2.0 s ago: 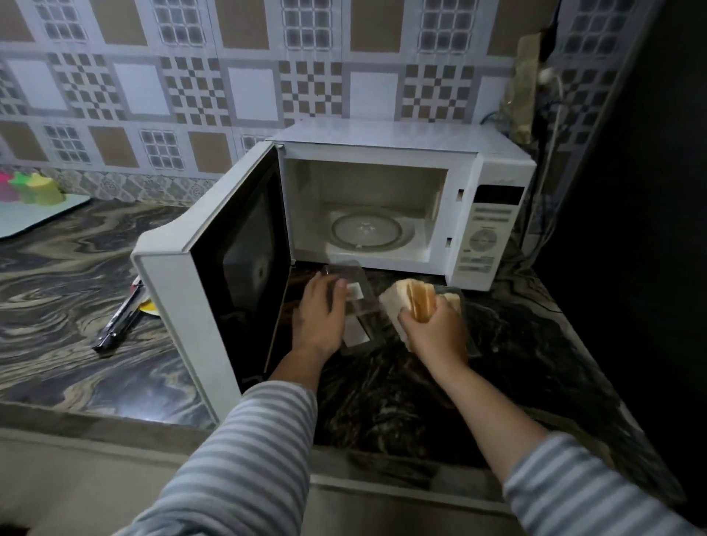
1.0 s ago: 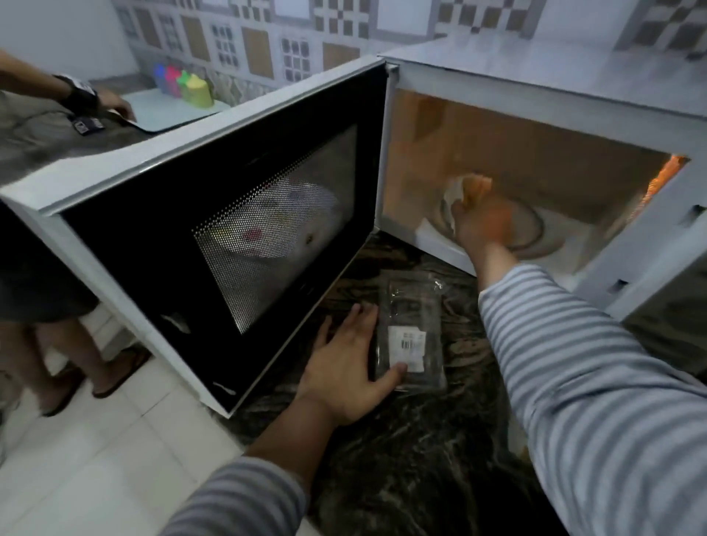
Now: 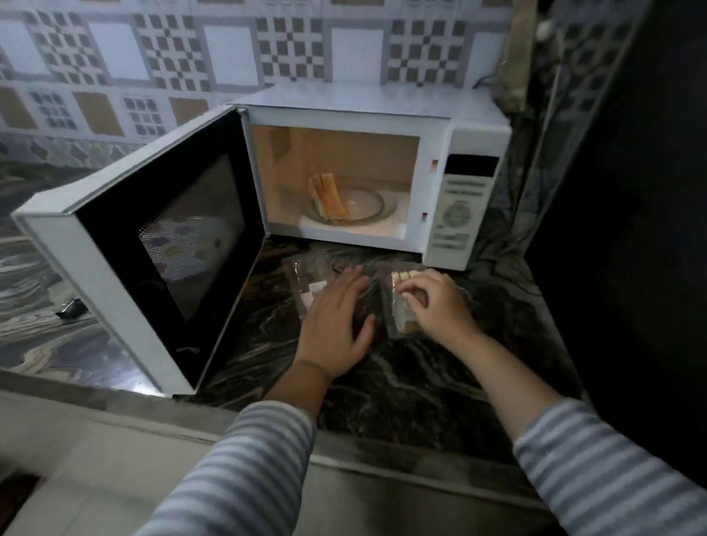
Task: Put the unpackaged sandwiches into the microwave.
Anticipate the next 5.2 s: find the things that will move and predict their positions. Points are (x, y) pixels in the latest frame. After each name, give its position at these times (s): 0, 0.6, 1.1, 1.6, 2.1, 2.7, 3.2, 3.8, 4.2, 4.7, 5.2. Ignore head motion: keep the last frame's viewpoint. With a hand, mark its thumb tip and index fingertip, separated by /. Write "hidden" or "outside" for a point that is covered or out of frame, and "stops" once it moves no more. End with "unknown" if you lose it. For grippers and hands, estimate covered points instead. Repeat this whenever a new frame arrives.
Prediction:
triangular sandwich: (404, 298) (387, 303) (386, 304) (384, 307) (379, 291) (422, 305) (438, 321) (395, 203) (372, 183) (358, 187) (357, 192)
clear plastic sandwich container: (404, 302) (389, 306) (386, 306) (386, 289) (379, 271) (374, 293) (371, 310) (371, 302) stops
left hand: (372, 314)/(365, 277) (392, 341)/(366, 291) (385, 343)/(361, 289) (387, 257)/(386, 245) (373, 224)/(375, 229) (374, 269)/(382, 259) (368, 347)/(371, 312) (309, 290)/(271, 264) (316, 290)/(281, 268) (313, 292)/(283, 266) (311, 286)/(278, 264)
right hand: (405, 296)/(397, 292) (404, 335)/(396, 336) (406, 328)/(397, 335) (394, 309)/(403, 291) (372, 295)/(393, 282) (414, 306)/(431, 293) (435, 322)/(454, 307) (392, 208)/(407, 196) (359, 176)/(374, 186) (351, 187)/(366, 183) (357, 211)/(367, 203)

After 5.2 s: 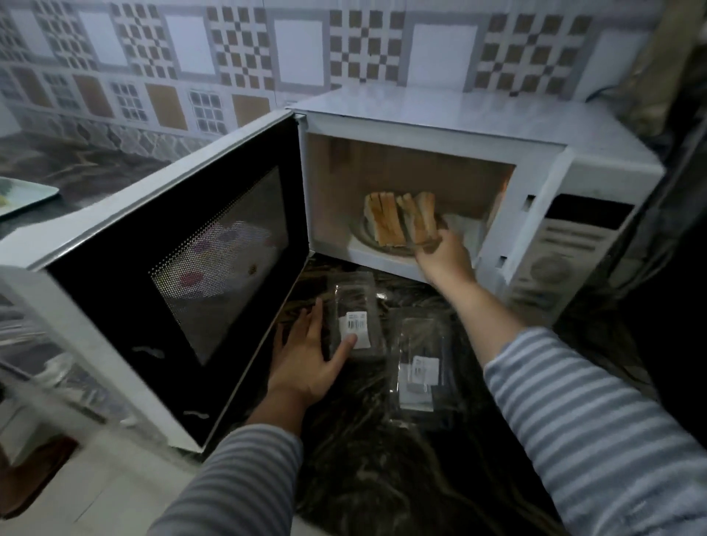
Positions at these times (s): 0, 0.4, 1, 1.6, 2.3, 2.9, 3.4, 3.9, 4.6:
clear plastic sandwich container: (355, 315) (355, 315) (355, 315) (355, 315) (355, 315) (355, 316) (358, 345) (362, 364) (366, 351)
clear plastic sandwich container: (421, 368) (421, 362) (433, 371) (456, 371) (462, 371) (471, 371) (471, 371) (471, 371) (463, 364)
left hand: (351, 332)/(317, 295) (388, 368)/(369, 321) (414, 408)/(413, 374) (433, 423)/(433, 377) (410, 350)/(408, 345) (343, 349)/(335, 326) unknown
right hand: (417, 244)/(430, 234) (439, 335)/(460, 325) (442, 414)/(463, 390) (475, 432)/(479, 408) (466, 371)/(473, 339) (376, 347)/(375, 338) (379, 382)/(382, 370) (381, 398)/(387, 392) (442, 371)/(485, 330)

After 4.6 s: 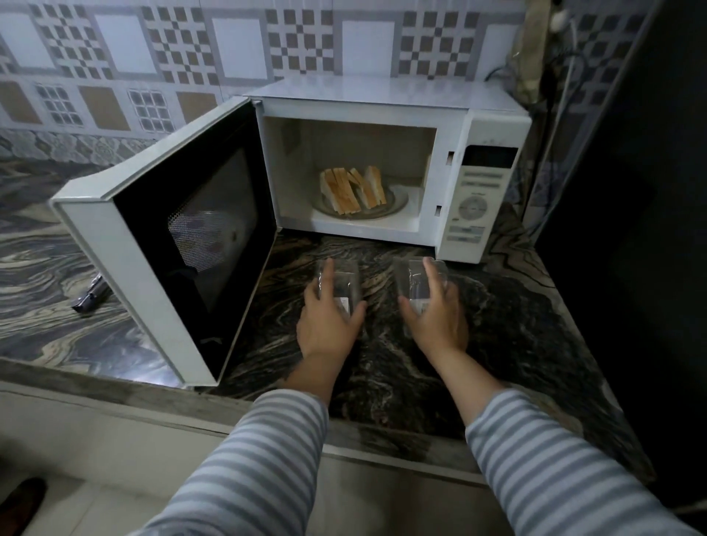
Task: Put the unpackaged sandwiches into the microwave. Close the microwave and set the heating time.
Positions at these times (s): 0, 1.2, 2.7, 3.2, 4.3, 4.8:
white microwave door with dark window: (197, 238) (197, 238) (259, 250) (306, 241) (346, 191) (344, 187)
clear plastic sandwich container: (341, 287) (370, 37) (359, 67) stops
clear plastic sandwich container: (418, 287) (430, 42) (431, 70) stops
left hand: (361, 301)/(324, 257) (387, 44)/outside (205, 115)/(228, 115) (265, 117)/(278, 105) (375, 118)/(347, 85) (377, 119)/(346, 94)
right hand: (402, 294)/(430, 257) (415, 40)/(450, 6) (140, 134)/(212, 138) (276, 146)/(327, 155) (409, 118)/(455, 96) (412, 117)/(454, 105)

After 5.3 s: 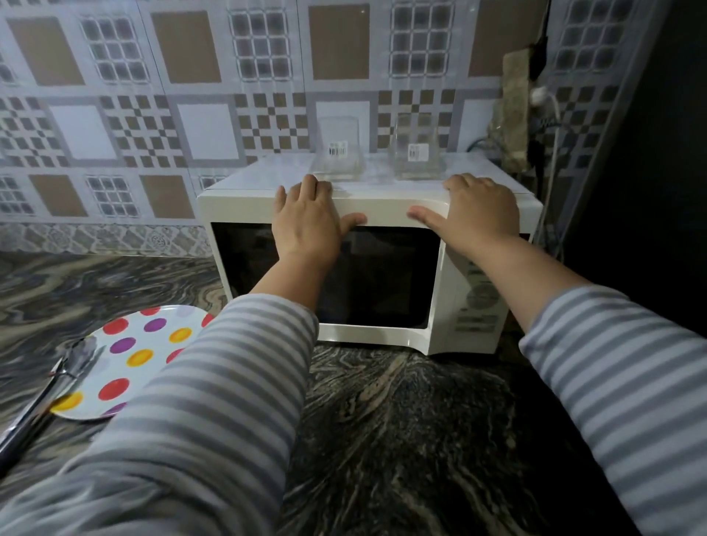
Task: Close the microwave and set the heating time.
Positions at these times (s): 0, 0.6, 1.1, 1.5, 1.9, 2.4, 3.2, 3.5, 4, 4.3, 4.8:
left hand: (362, 208)/(324, 178) (428, 380)/(399, 343) (443, 395)/(414, 359) stops
right hand: (411, 207)/(450, 183) (471, 354)/(495, 312) (470, 356)/(482, 317) (477, 339)/(490, 294) (467, 363)/(483, 325) (456, 393)/(462, 368) (457, 394)/(463, 368) (456, 393)/(462, 367) (468, 367)/(487, 326) (467, 357)/(480, 316) (470, 366)/(480, 318)

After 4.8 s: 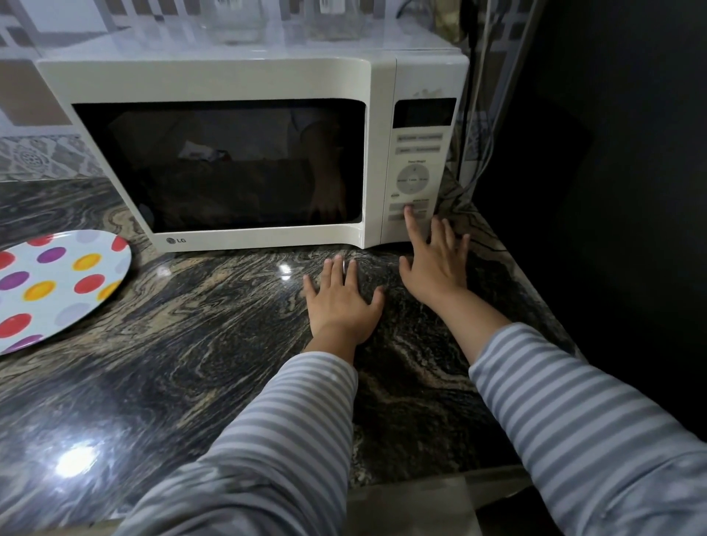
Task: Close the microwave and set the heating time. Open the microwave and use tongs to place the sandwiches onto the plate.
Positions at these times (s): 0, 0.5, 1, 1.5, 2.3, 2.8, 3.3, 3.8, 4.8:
white microwave door with dark window: (230, 164) (230, 164) (230, 164) (229, 164) (224, 159) (237, 176) (212, 194) (90, 269) (69, 277)
left hand: (380, 283)/(350, 254) (365, 252)/(328, 209) (385, 119)/(333, 28) (388, 120)/(336, 42) (389, 123)/(335, 37) (338, 103)/(285, 42) (260, 116)/(229, 56) (10, 183)/(51, 108) outside
right hand: (403, 252)/(411, 203) (416, 220)/(424, 170) (401, 96)/(410, 28) (396, 84)/(397, 33) (399, 83)/(397, 33) (402, 53)/(398, 31) (347, 101)/(367, 65) (3, 229)/(138, 151) outside/(20, 310)

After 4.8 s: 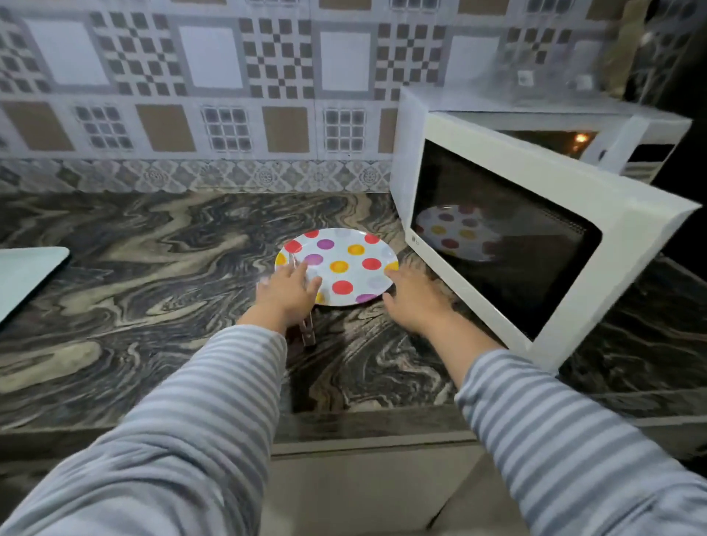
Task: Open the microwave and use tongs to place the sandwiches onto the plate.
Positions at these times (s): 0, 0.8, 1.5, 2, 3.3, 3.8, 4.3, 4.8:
white plate with colorful polka dots: (337, 265) (334, 267) (397, 407) outside (633, 309) (562, 287) (584, 279) (584, 279)
metal tongs: (304, 309) (306, 286) (347, 430) outside (605, 320) (549, 305) (560, 299) (546, 293)
left hand: (317, 277)/(304, 260) (294, 254)/(287, 254) (369, 399)/(343, 362) outside/(528, 485) (617, 296)/(574, 280) (554, 282)/(521, 274) (579, 272)/(575, 254) (578, 202)/(571, 142)
right hand: (384, 292)/(385, 269) (362, 275)/(379, 260) (448, 429)/(475, 386) outside (676, 318)/(682, 295) (588, 288)/(584, 268) (566, 288)/(555, 275) (570, 304)/(561, 299)

